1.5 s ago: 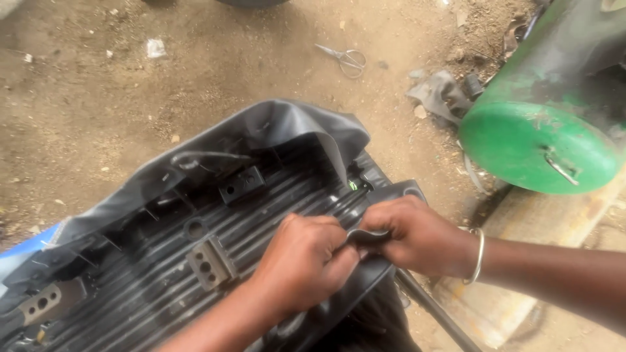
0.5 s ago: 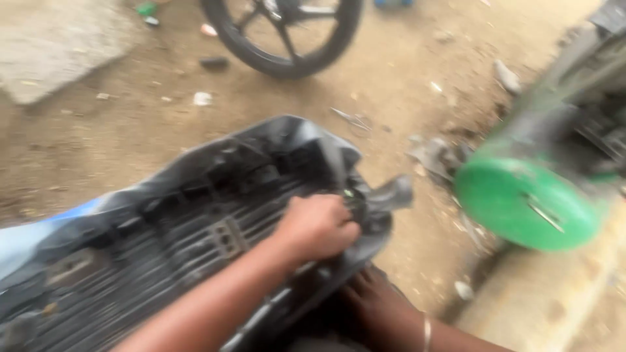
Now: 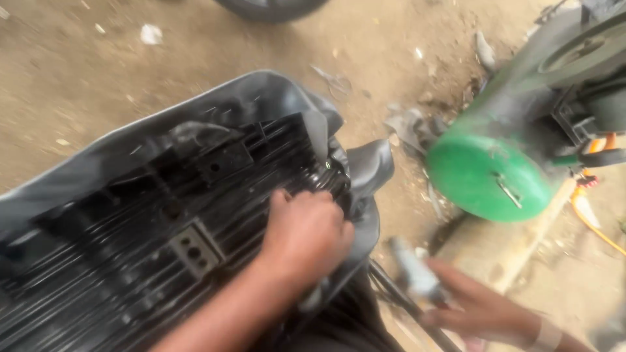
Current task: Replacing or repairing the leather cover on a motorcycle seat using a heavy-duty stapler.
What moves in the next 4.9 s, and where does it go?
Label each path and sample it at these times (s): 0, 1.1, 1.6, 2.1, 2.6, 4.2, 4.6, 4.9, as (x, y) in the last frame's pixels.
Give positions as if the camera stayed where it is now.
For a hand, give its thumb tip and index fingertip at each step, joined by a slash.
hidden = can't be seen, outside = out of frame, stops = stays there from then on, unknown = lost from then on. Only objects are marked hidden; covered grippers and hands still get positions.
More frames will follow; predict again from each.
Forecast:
motorcycle seat with black and blue leather cover: (156, 240) (204, 246) (179, 208) (212, 233) (195, 240) (191, 175) (211, 159) (226, 147)
heavy-duty metal stapler: (419, 277) (377, 243) (402, 271) (390, 252) (379, 238) (325, 214) (318, 214) (314, 214)
left hand: (347, 227)/(331, 234) (354, 285)/(347, 286) (328, 214)/(325, 224) (354, 243)/(351, 235) (351, 238)/(351, 227) (290, 218)/(292, 214) unknown
right hand: (441, 326)/(429, 281) (363, 253)/(356, 243) (430, 285)/(395, 248) (383, 257)/(384, 249) (375, 252)/(388, 243) (333, 195)/(316, 186) (307, 191)/(300, 183) (325, 216)/(312, 190)

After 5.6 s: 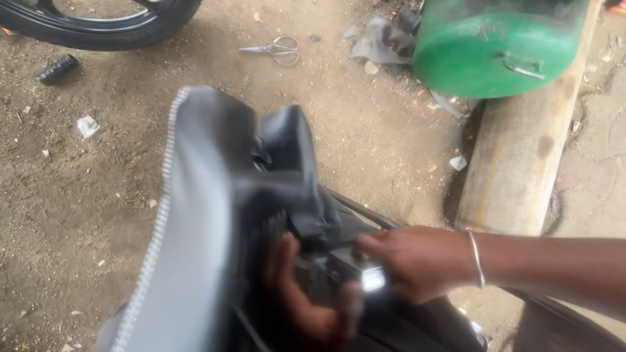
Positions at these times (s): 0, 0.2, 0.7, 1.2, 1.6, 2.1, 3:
motorcycle seat with black and blue leather cover: (220, 269) (226, 255) (239, 250) (203, 338) outside outside outside
heavy-duty metal stapler: (362, 276) (344, 265) (338, 263) (413, 276) (386, 311) (380, 320) (380, 320)
left hand: (346, 279)/(292, 240) (369, 273)/(303, 234) (330, 259)/(310, 241) (325, 295)/(302, 252) outside outside outside
right hand: (383, 281)/(358, 257) (374, 277)/(348, 250) (361, 259)/(339, 238) (436, 302)/(404, 258) (420, 345)/(381, 307) (355, 207)/(338, 188) outside

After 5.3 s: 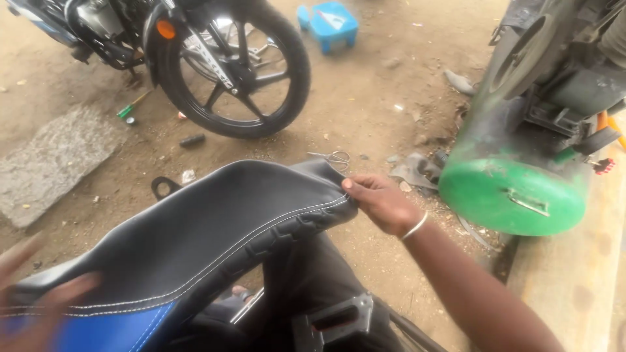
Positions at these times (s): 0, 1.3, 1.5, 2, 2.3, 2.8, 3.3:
motorcycle seat with black and blue leather cover: (176, 264) (252, 311) (271, 279) (264, 269) (244, 271) (278, 252) (281, 234)
right hand: (342, 181)/(334, 197) (370, 235)/(368, 234) (374, 258)/(374, 256) (373, 256)/(371, 255) (370, 264)/(369, 261) (369, 274)/(366, 276) (367, 313)/(366, 306)

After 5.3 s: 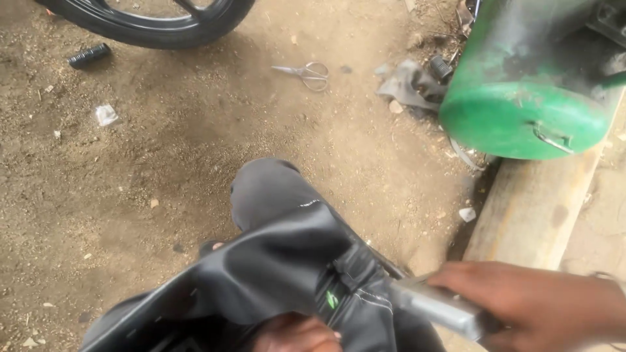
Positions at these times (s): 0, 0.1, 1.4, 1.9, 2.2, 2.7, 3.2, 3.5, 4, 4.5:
motorcycle seat with black and blue leather cover: (245, 303) (244, 304) (267, 308) (264, 313) (252, 313) (244, 318) (251, 340) (229, 345) outside outside
heavy-duty metal stapler: (440, 308) (435, 311) (490, 330) (433, 300) (403, 305) (433, 304) outside (424, 322) (420, 315) (447, 344)
left hand: (334, 348)/(331, 344) (335, 336)/(324, 340) outside/(346, 344) (343, 347)/(322, 332) (357, 325)/(323, 315) outside/(357, 315) (348, 349)/(341, 331) outside/(338, 341) outside/(343, 351) outside
right hand: (488, 342)/(426, 297) (487, 338)/(420, 297) outside/(476, 318) (465, 338)/(448, 319) (408, 338)/(407, 316) outside/(430, 320) outside/(437, 329) outside/(399, 349) outside/(394, 326) outside/(421, 330)

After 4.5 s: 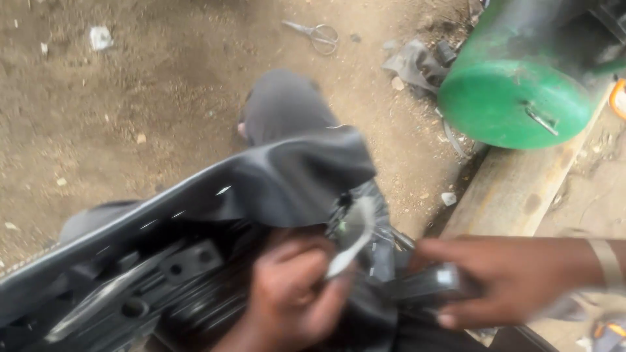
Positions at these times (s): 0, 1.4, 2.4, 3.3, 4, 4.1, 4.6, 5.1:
motorcycle seat with black and blue leather cover: (186, 279) (156, 351) outside outside (181, 324) (188, 311) (175, 314) (174, 333)
heavy-duty metal stapler: (430, 286) (477, 329) (444, 289) (399, 282) (434, 291) (413, 280) (399, 292) (399, 292)
left hand: (344, 270)/(332, 274) (365, 325)/(352, 320) (352, 313)/(349, 310) (373, 349)/(380, 268) (371, 275)/(333, 183) (375, 267)/(341, 173) outside outside
right hand: (445, 322)/(408, 272) outside/(440, 305) (468, 349)/(424, 269) (384, 322)/(367, 282) (452, 350)/(420, 270) outside/(395, 284) (383, 200)/(383, 155) (409, 161)/(412, 133)

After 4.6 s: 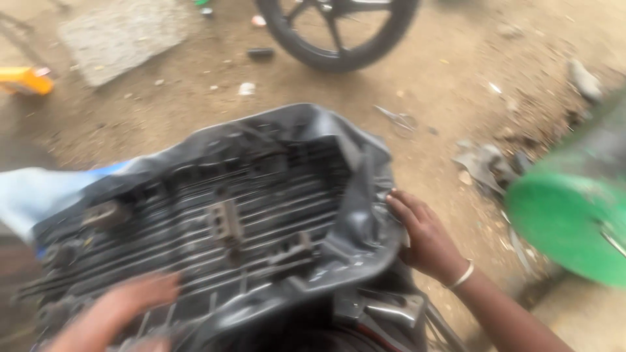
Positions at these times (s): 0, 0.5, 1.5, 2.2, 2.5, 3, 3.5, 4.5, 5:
motorcycle seat with black and blue leather cover: (201, 240) (196, 232) (186, 202) (165, 202) (173, 193) (181, 207) (165, 199) (270, 234) (285, 296)
left hand: (166, 329)/(178, 291) (79, 309)/(72, 272) (99, 147)/(87, 157) (74, 161)/(71, 172) (31, 183)/(40, 195) (4, 227)/(12, 233) (6, 224)/(27, 225) unknown
right hand: (384, 241)/(389, 197) (411, 210)/(416, 186) (325, 145)/(371, 92) (285, 254)/(287, 214) (385, 153)/(368, 144) (364, 88)/(318, 75) (352, 103)/(339, 83) (446, 101)/(426, 93) (515, 229)/(478, 208)

